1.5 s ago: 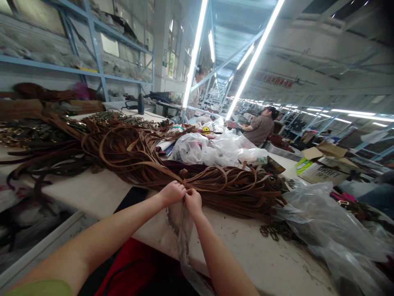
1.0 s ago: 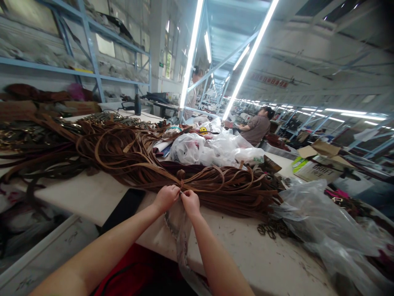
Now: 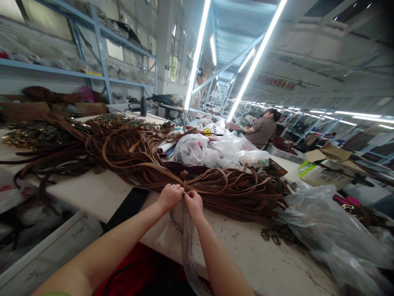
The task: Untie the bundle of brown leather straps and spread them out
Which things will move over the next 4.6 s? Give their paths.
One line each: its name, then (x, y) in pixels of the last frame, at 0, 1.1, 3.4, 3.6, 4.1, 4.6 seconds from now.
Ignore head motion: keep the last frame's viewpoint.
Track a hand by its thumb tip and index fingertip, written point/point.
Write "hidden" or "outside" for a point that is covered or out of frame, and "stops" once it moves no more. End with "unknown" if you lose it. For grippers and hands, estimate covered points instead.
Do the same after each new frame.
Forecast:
clear plastic and brown tie strip: (186, 226) (188, 222) (176, 209) (179, 203) (185, 202) (180, 209)
left hand: (181, 194)/(181, 194) (179, 205)/(181, 205) unknown
right hand: (186, 195)/(186, 197) (189, 197)/(188, 198) (190, 202)/(184, 199) (185, 194)/(181, 193) (191, 187)/(190, 186) (190, 189)/(187, 188)

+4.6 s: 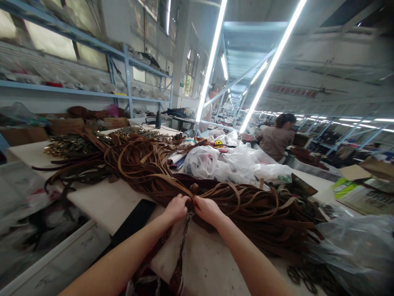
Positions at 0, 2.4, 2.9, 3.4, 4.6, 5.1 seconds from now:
bundle of brown leather straps: (194, 191) (194, 191) (194, 191) (191, 196) (168, 190) (174, 191)

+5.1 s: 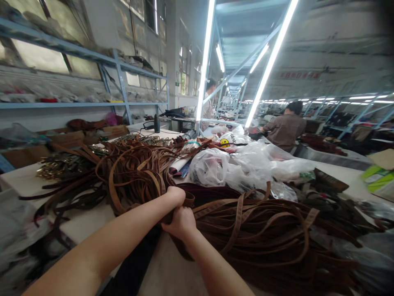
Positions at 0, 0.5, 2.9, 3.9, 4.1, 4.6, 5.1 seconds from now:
bundle of brown leather straps: (182, 210) (177, 211) (197, 208) (191, 207) (195, 211) (199, 219) (201, 229)
left hand: (191, 204)/(191, 200) (152, 138)/(152, 139) unknown
right hand: (164, 223)/(175, 210) (169, 220)/(174, 208) (256, 269)/(264, 235) (255, 253)/(246, 225) (264, 254)/(249, 230) (264, 281)/(259, 244) outside/(225, 283)

